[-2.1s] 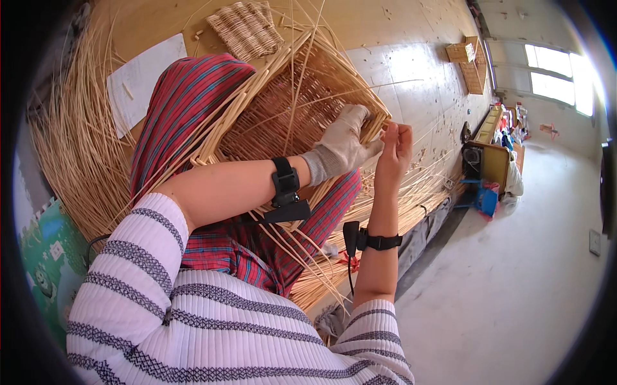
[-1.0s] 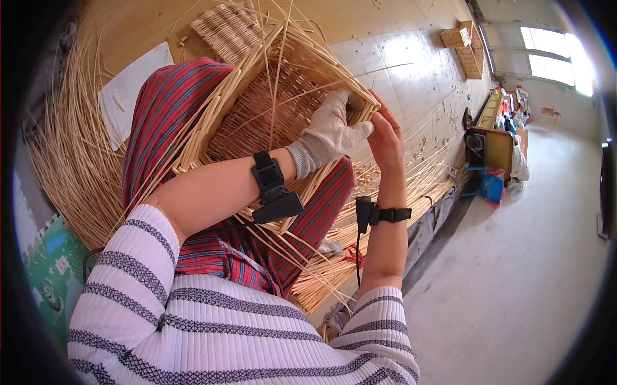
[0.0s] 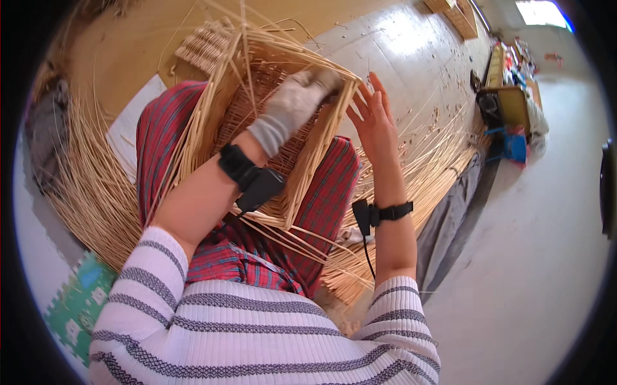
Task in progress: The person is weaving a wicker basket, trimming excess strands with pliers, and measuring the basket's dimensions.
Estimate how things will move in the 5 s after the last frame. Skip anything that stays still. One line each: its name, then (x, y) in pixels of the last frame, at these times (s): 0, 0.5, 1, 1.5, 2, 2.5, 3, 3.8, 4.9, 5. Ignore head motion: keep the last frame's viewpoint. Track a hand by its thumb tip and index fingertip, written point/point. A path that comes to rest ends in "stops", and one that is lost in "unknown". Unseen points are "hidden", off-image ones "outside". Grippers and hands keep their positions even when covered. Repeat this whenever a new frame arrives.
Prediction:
rectangular wicker basket: (270, 120) (253, 120) (257, 115) (256, 129) (263, 130) (265, 129) (258, 124) (233, 102) (258, 140) (257, 139)
red and white handled pruning shears: hidden hidden hidden hidden hidden hidden (346, 255) (289, 222) (366, 200) (356, 205)
left hand: (343, 83)/(336, 81) (341, 115)/(335, 98) (339, 121)/(335, 100) (339, 124)/(332, 106) (308, 193)/(299, 178) (310, 195)/(297, 178) (281, 200)/(282, 187) (269, 82)/(270, 88) (355, 109)/(368, 112) (352, 109)/(367, 111)
right hand: (376, 93)/(362, 84) (287, 168)/(311, 159) (280, 189)/(302, 181) (298, 179)/(312, 174) (310, 172)/(311, 175) (318, 164)/(318, 171) (351, 140)/(336, 145) (290, 226)/(296, 215) (360, 207)/(342, 193) (359, 205)/(336, 195)

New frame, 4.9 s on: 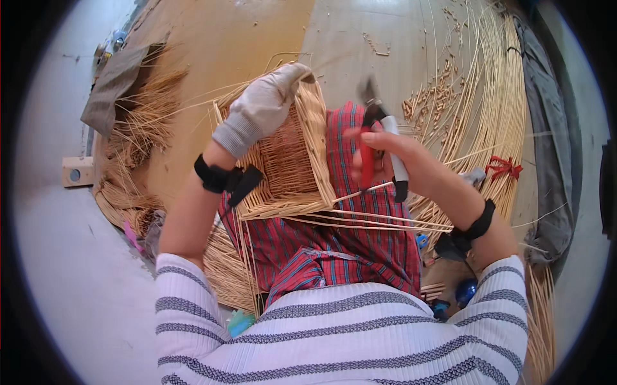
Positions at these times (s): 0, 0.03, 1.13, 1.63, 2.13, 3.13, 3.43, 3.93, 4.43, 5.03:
red and white handled pruning shears: (379, 130) (372, 141) (357, 123) (359, 128) (351, 138) (360, 202) (358, 204) (436, 193) (373, 175) (361, 180)
bunch of wicker strand offcuts: hidden hidden (355, 68) (353, 84) (346, 67) (364, 148) (362, 141) (371, 142) (411, 200) (368, 197)
left hand: (294, 79)/(309, 70) (295, 80)/(310, 70) (294, 77)/(317, 70) (295, 86)/(325, 79) (290, 90)/(320, 86) (306, 147)/(340, 138) (309, 148)/(348, 136) (348, 173)/(370, 154) (392, 215)/(408, 182) (404, 195)/(406, 181)
right hand: (366, 139)/(354, 140) (363, 138)/(351, 145) (330, 124)/(343, 145) (338, 138)/(364, 153) (329, 138)/(348, 161) (345, 208)/(364, 227) (341, 209)/(360, 228) (405, 257)/(404, 232) (394, 164)/(381, 153) (384, 175)/(366, 162)

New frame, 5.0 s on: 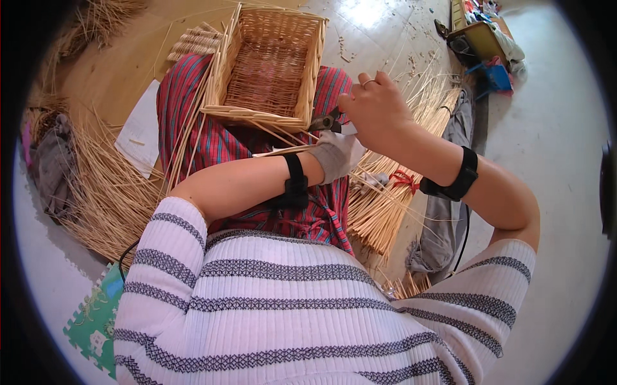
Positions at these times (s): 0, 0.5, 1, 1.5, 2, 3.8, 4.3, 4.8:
red and white handled pruning shears: (339, 119) (341, 116) (375, 116) (415, 106) (360, 113) (348, 118) (323, 103) (295, 89)
bunch of wicker strand offcuts: (313, 147) (315, 145) (273, 145) (269, 118) (292, 152) (297, 161) (282, 163) (291, 159)
bunch of long wicker strands: (186, 135) (186, 135) (186, 135) (184, 117) (172, 117) (160, 135) (148, 139) (128, 158)
left hand: (348, 154)/(351, 144) (355, 150)/(354, 148) (273, 137)/(300, 120) (292, 114)/(319, 104) (312, 154)/(321, 148) (306, 169)/(317, 166) (294, 184)/(293, 179) (314, 189)/(323, 181)
right hand: (362, 120)/(355, 106) (361, 109)/(360, 103) (374, 132)/(379, 123) (393, 123)/(383, 120) (357, 130)/(363, 118) (339, 120)/(361, 139) (316, 111)/(350, 126) (285, 91)/(317, 113)

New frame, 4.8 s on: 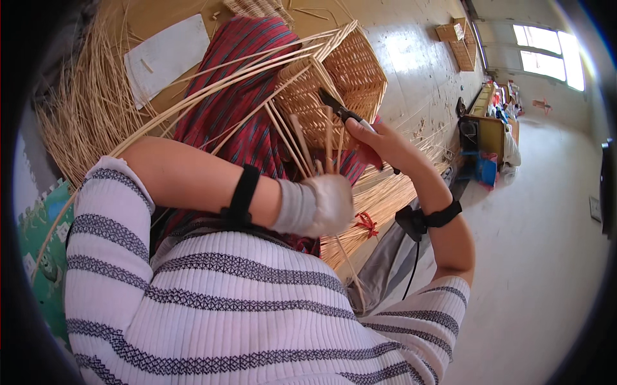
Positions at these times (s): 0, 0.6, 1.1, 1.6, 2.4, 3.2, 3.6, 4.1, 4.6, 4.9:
rectangular wicker basket: (330, 85) (330, 85) (330, 85) (330, 85) (331, 82) (336, 86) (348, 97) stops
red and white handled pruning shears: (355, 122) (355, 106) (439, 152) (375, 138) (337, 126) (328, 170) (331, 195) (326, 186) (347, 166) (354, 158)
bunch of wicker strand offcuts: (313, 178) (268, 95) (82, 73) hidden hidden hidden hidden hidden hidden hidden
bunch of long wicker strands: (207, 91) (207, 91) (207, 91) (207, 91) (194, 138) (269, 151) (265, 158) (263, 131) (273, 108) (301, 75)
small bunch of long wicker strands: hidden hidden hidden hidden hidden (416, 59) (442, 86) stops
left hand: (323, 216)/(332, 211) (275, 105)/(280, 97) (105, 55)/(98, 58) (121, 152)/(117, 160) (312, 53)/(292, 39) (315, 127)/(306, 131) (294, 150)/(299, 137) (280, 145)/(271, 142) (288, 123)/(278, 121) (313, 96)/(301, 85)
right hand: (348, 121)/(358, 151) (350, 99)/(347, 127) (424, 169)/(418, 162) (362, 155)/(361, 150) (327, 125)/(320, 124) (326, 159)/(306, 161) (340, 187)/(309, 200) (333, 175)/(304, 189) (354, 155)/(329, 172) (365, 151)/(331, 162)

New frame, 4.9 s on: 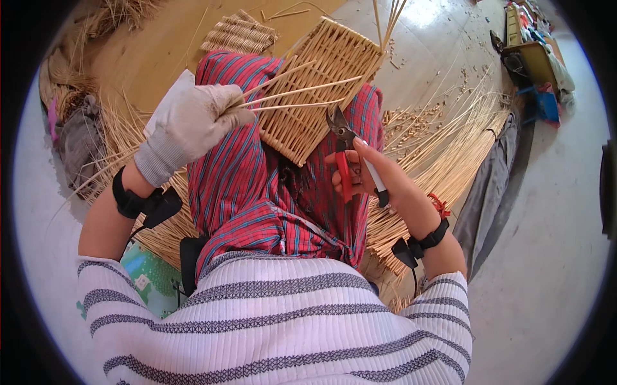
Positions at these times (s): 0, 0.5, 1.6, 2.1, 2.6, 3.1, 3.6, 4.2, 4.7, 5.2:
rectangular wicker basket: (320, 89) (320, 89) (320, 89) (308, 87) (352, 29) (315, 95) (340, 121) (358, 125) stops
red and white handled pruning shears: (352, 152) (369, 145) (407, 106) (387, 62) (384, 56) (343, 182) (338, 201) (364, 182) (395, 168) (348, 153)
bunch of long wicker strands: (236, 104) (234, 73) outside hidden hidden hidden hidden hidden hidden hidden
small bunch of long wicker strands: (389, 21) (389, 21) (389, 21) outside (262, 62) (220, 208) (217, 151) (347, 68) (104, 78) hidden
left hand: (250, 120)/(234, 116) (255, 86)/(233, 76) outside (146, 191)/(147, 175) (211, 104)/(205, 67) (301, 172)/(295, 112) (323, 135)/(326, 115) (380, 75)/(368, 81) (144, 139)/(144, 145) (254, 85)/(261, 60)
right hand: (358, 140)/(330, 165) (372, 131)/(347, 153) (420, 98)/(398, 111) (379, 58)/(385, 61) (338, 65)/(352, 61) (332, 196)/(320, 186) (344, 197)/(312, 212) (369, 178)/(342, 187) (377, 175)/(371, 169) (336, 173)/(345, 162)

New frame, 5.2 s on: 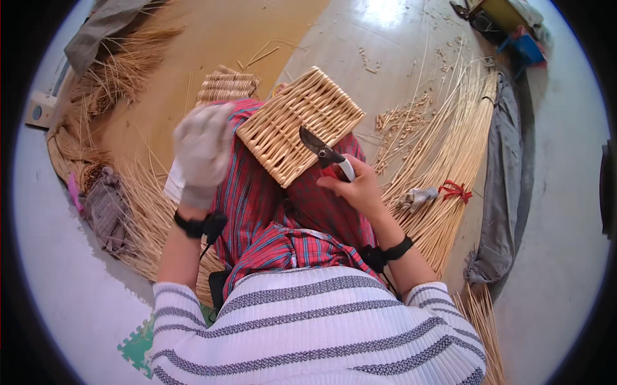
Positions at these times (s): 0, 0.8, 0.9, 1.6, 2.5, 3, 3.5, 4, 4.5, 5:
rectangular wicker basket: (301, 125) (310, 94) (302, 88) (295, 139) (295, 179) (291, 179) (293, 178) (289, 184) stops
red and white handled pruning shears: (330, 160) (399, 173) (401, 173) (403, 181) (378, 185) (384, 186) (380, 182) (398, 186) (367, 198) (368, 207)
left hand: (229, 125)/(227, 103) (253, 89)/(236, 82) (239, 87)/(224, 79) (208, 119)/(229, 115) (210, 151)/(210, 123) (199, 148)/(204, 123) (192, 156)/(207, 131) (192, 151)/(201, 126) (202, 150)/(211, 121) (206, 149)/(216, 120)
right hand: (323, 180)/(330, 169) (405, 162)/(389, 158) (409, 164)/(392, 159) (407, 183)/(395, 188) (398, 168)/(381, 157) (400, 178)/(390, 161) (396, 165)/(381, 161) (405, 180)/(401, 167) (369, 209)/(359, 192) (374, 208)/(365, 195)

